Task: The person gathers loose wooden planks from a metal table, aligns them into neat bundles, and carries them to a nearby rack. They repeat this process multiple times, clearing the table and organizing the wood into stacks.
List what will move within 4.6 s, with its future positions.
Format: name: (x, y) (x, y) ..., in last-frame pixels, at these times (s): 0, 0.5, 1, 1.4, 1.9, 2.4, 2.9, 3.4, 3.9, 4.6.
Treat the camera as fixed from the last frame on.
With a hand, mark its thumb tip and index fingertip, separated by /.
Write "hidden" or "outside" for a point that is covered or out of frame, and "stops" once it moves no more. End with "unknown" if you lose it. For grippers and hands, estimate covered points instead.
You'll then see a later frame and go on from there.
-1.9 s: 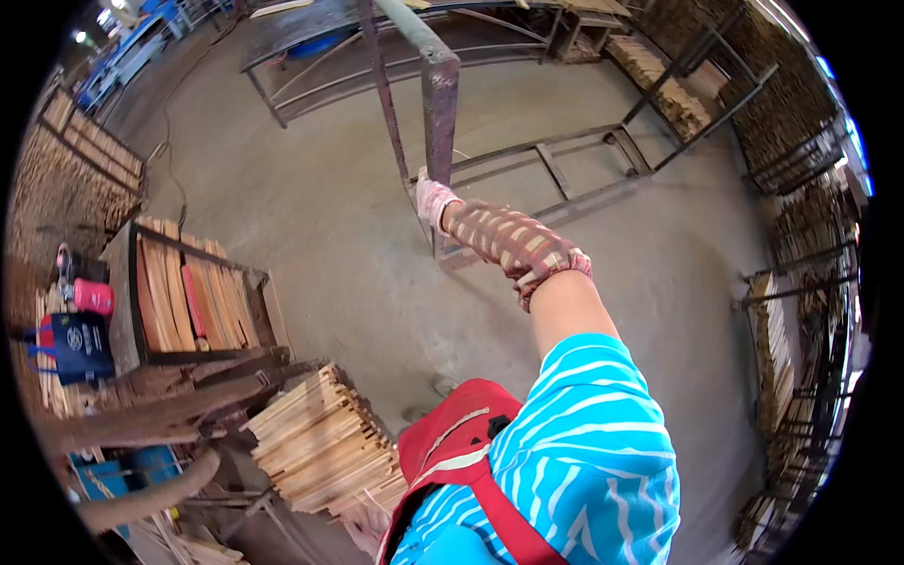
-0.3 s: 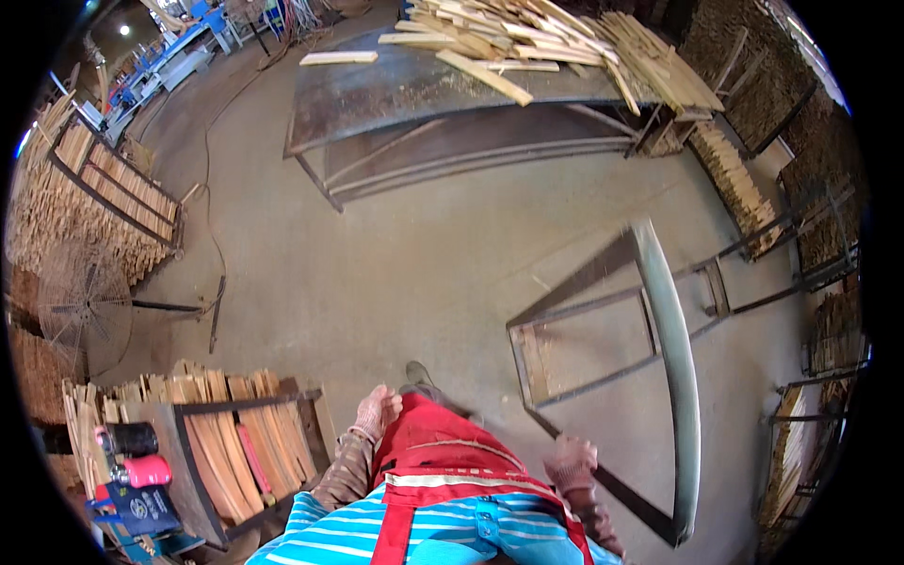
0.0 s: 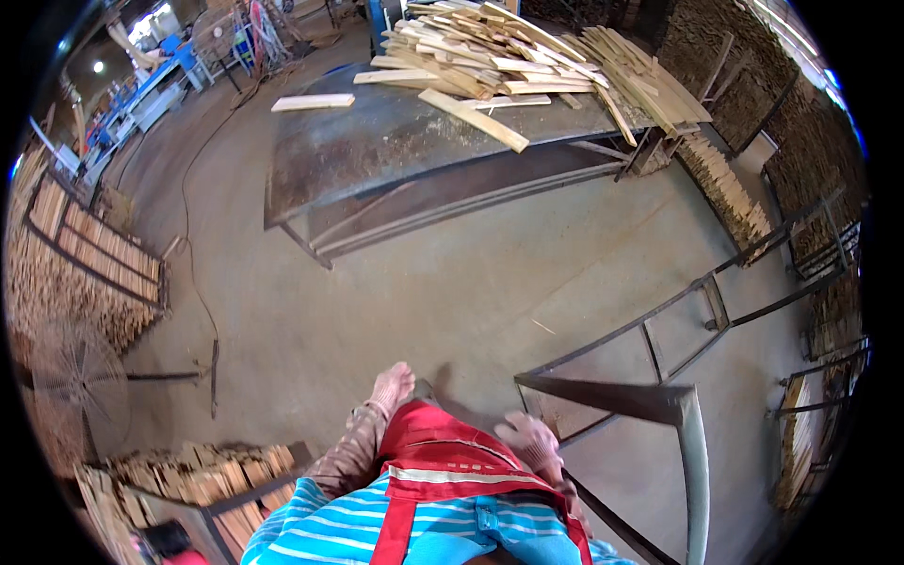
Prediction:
pale wooden plank: (473, 120) (473, 120) (468, 118) (459, 119) (430, 78) (435, 106) (369, 120) (359, 105) (329, 126) (328, 125)
long wooden plank with a knot: hidden hidden outside outside (523, 19) outside (436, 5) (366, 53) (330, 82) (331, 81)
small stack of short planks: (312, 102) (312, 102) (312, 102) (312, 102) (312, 102) (312, 102) (312, 102) (312, 102) (318, 96) (330, 106)
left hand: (402, 366)/(407, 371) (445, 238)/(447, 245) (446, 182)/(447, 197) (457, 131)/(463, 136) (443, 84)/(440, 88) (450, 110)/(443, 118) (381, 119)/(379, 124) (385, 115)/(381, 121) (358, 144)/(343, 145) (356, 137)/(341, 144)
right hand: (499, 442)/(504, 427) (482, 187)/(495, 179) (512, 158)/(516, 142) (497, 111)/(493, 111) (552, 55)/(554, 45) (517, 28)/(506, 43) (466, 82)/(456, 96) (392, 130)/(392, 123) (352, 111)/(351, 100) (368, 124)/(364, 122)

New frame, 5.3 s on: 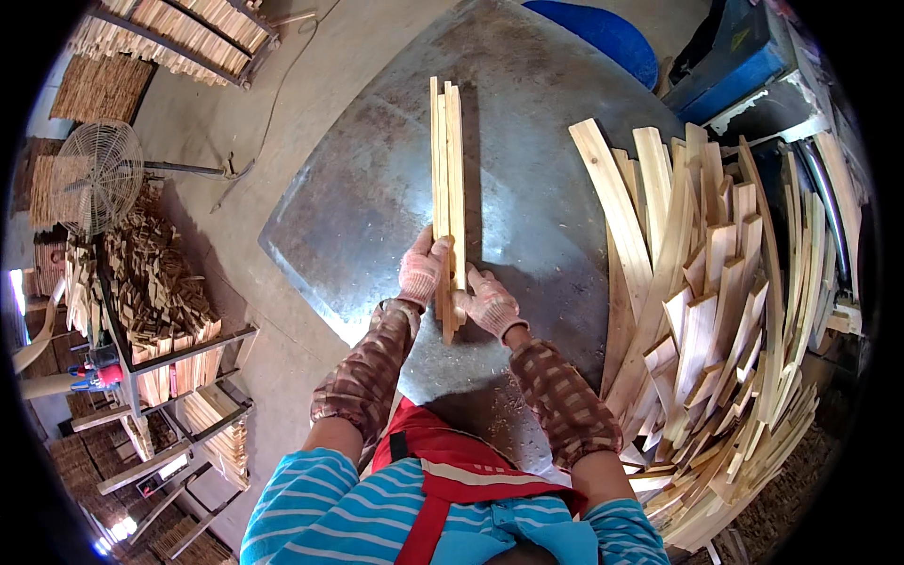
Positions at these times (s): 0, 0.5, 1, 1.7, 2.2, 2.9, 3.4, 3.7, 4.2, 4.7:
pale wooden plank: (438, 205) (414, 196) (408, 181) (424, 198) (603, 363) (762, 510) (747, 535) (490, 428) (370, 266) (368, 274)
long wooden plank with a knot: (444, 219) (421, 214) (419, 202) (424, 211) (593, 412) (737, 535) (725, 551) (505, 447) (371, 285) (365, 292)
small stack of short planks: (453, 184) (449, 180) (454, 69) (470, 91) stops
left hand: (445, 239)/(438, 226) (410, 239)/(410, 237) (409, 232)/(412, 234) (420, 208)/(428, 212) (535, 426)/(551, 383) (647, 559)/(674, 531) (648, 561)/(664, 533) (491, 459)/(483, 436) (349, 305)/(330, 295) (664, 473)/(676, 433)
right hand: (457, 296)/(468, 264) (441, 287)/(468, 245) (492, 143)/(495, 121) (461, 388)/(462, 379) (494, 451)/(555, 413) (618, 561)/(661, 543) (661, 502)/(676, 496) (702, 487)/(726, 485) (732, 482)/(742, 471) (760, 461)/(763, 443)

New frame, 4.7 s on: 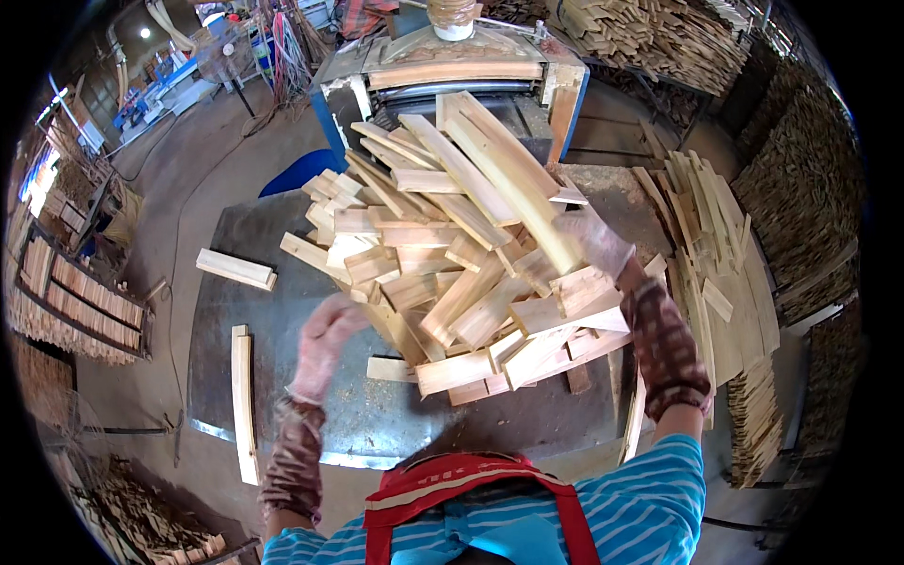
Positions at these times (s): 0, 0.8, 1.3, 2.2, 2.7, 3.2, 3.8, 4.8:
long pale wooden plank: (511, 191) (405, 207) (393, 211) (318, 384) stops
long pale wooden plank: (459, 169) (438, 168) (424, 223) (320, 381) stops
short wide wooden plank: (508, 145) (508, 145) (514, 142) (301, 322) (277, 318) (266, 302) (240, 270) (238, 265)
pair of pale wooden planks: hidden (508, 171) (502, 169) (294, 308) (278, 317) (283, 292) (328, 315) (254, 322)
left hand: (353, 317)/(353, 297) (429, 247)/(424, 236) (411, 291)/(410, 259) (339, 407)/(343, 395) (299, 361)/(316, 352) (290, 315)/(285, 310) (245, 267)/(247, 268) (275, 361)/(279, 355)
right hand: (559, 226)/(551, 220) (470, 235)/(472, 222) (533, 223)/(544, 207) (372, 397)/(365, 342) (325, 391)/(325, 344) (316, 346)/(331, 319) (363, 377)/(377, 344) (301, 407)/(304, 369)

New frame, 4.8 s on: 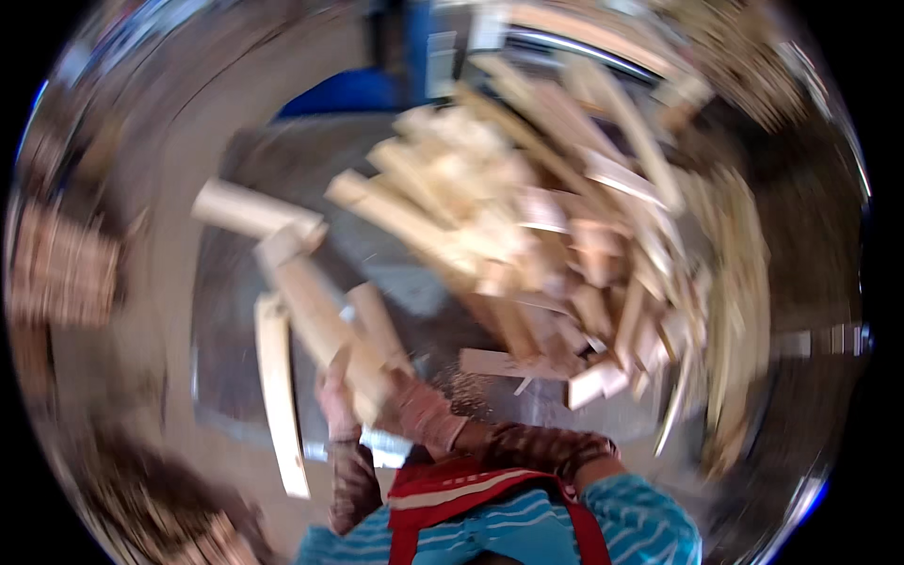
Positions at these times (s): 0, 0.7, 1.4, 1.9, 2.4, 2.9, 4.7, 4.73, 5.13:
pair of pale wooden planks: (325, 322) (708, 267) (742, 349) (741, 331) (742, 341) stops
short tan wooden plank: hidden (638, 139) (638, 139) (638, 139) (639, 130) (624, 127) (327, 183) stops
long knotty wooden plank: (395, 219) hidden hidden hidden hidden hidden (373, 220) (363, 219) (361, 225)
long narrow wooden planks: hidden hidden hidden hidden hidden hidden (649, 203) (649, 203) (611, 154)
small wooden offcut: (736, 314) (736, 314) (736, 314) (736, 314) (735, 307) (752, 328) hidden hidden hidden
left hand: (345, 366)/(343, 353) (622, 427)/(609, 358) (710, 340)/(714, 302) (676, 324)/(678, 281) (670, 189)/(650, 151) (658, 185)/(631, 167) (405, 236)/(399, 232) (394, 224)/(391, 221) (396, 218)/(378, 217)
right hand: (380, 419)/(383, 371) (602, 442)/(601, 385) (730, 376)/(726, 378) (729, 352)/(736, 342) (723, 325)/(729, 314) (736, 344)/(741, 343) (693, 341)/(700, 316) (693, 321)/(701, 292) (613, 239)/(619, 193)

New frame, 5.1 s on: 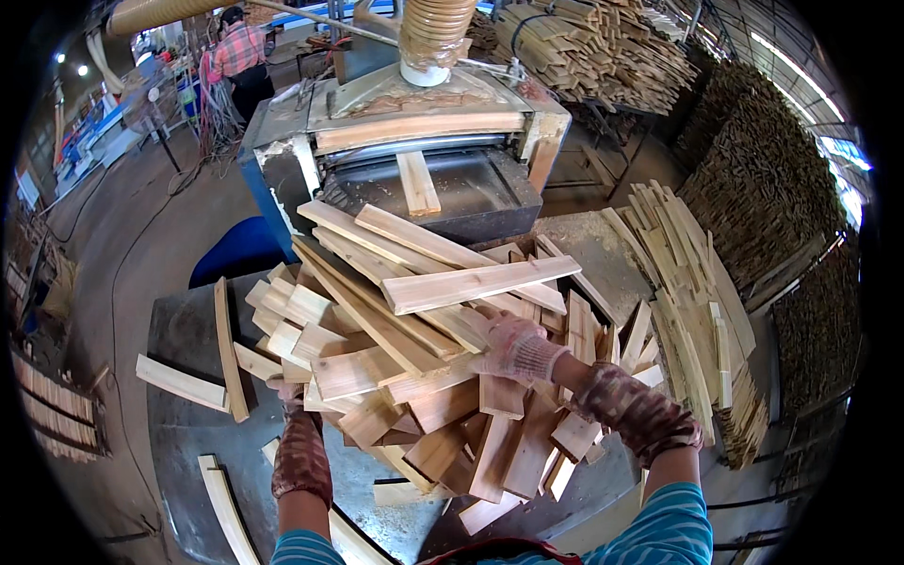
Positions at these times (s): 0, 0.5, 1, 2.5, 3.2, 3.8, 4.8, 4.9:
long pale wooden plank: (346, 537) (346, 537) (346, 537) (346, 537) (318, 561) (324, 531) (320, 521) (320, 521)
long pale wooden plank: (349, 537) (349, 537) (349, 537) (349, 537) (319, 560) (325, 530) (322, 519) (322, 519)
long knotty wooden plank: (275, 374) (255, 359) (230, 377) (327, 534) (329, 539) (327, 520) (315, 525) (315, 525)
long narrow wooden planks: (417, 280) (392, 349) (332, 292) (333, 515) (323, 513) (328, 502) (319, 506) (319, 506)
left hand: (295, 367)/(285, 366) (273, 356)/(243, 359) (206, 347)/(174, 350) (312, 522)/(317, 515) (339, 539)/(323, 536) (367, 534)/(336, 531) (368, 510)/(339, 499) (381, 486)/(369, 465)
right hand: (469, 358)/(466, 303) (571, 447)/(542, 384) (365, 315)/(362, 281) (376, 535)/(375, 530) (355, 561)/(352, 540) (385, 525)/(385, 490) (392, 512)/(410, 458) (392, 529)/(407, 473)

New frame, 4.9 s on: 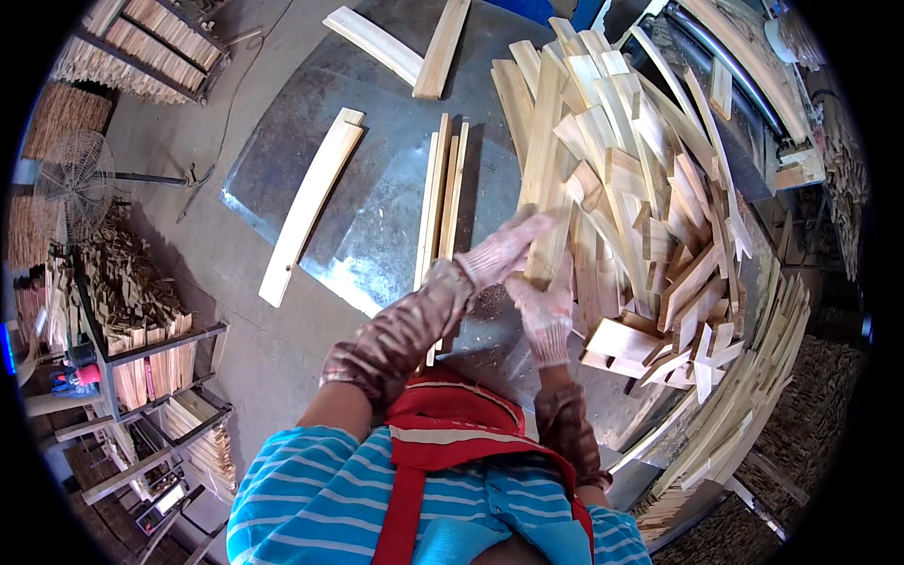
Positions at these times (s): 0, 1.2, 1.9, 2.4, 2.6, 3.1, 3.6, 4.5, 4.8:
long pale wooden plank: (438, 233) (443, 241) (452, 248) (437, 236) (440, 224) (438, 240) (438, 245) (444, 233) (438, 232)
long pale wooden plank: (442, 233) (447, 241) (456, 248) (441, 238) (445, 226) (445, 241) (442, 245) (447, 235) (441, 234)
long knotty wooden plank: (428, 233) (437, 248) (445, 249) (431, 237) (434, 223) (431, 242) (432, 245) (438, 231) (432, 229)
long narrow wooden planks: (453, 219) (461, 233) (465, 240) (476, 221) (471, 177) (350, 197) (332, 187) (326, 210) (326, 210)
long yellowish wooden plank: (547, 177) (420, 213) (435, 236) (424, 231) (426, 222) (424, 244) (427, 245) (434, 224) (428, 222)
thin pinkish wooden plank: (536, 292) (536, 292) (536, 292) (536, 292) (536, 292) (536, 292) (542, 292) (558, 370) (496, 346)
left hand: (541, 245)/(540, 222) (419, 310)/(407, 289) (439, 298)/(419, 280) (442, 285)/(417, 261) (492, 273)/(459, 235) (347, 230)/(339, 223) (337, 226)/(311, 207) (453, 263)/(441, 226) (446, 266)/(420, 228)
right hand: (505, 291)/(560, 256) (446, 323)/(459, 305) (450, 291)/(457, 291) (470, 293)/(469, 291) (459, 306)/(470, 277) (455, 298)/(471, 270) (501, 300)/(515, 277) (471, 328)/(485, 314) (471, 279)/(471, 275)

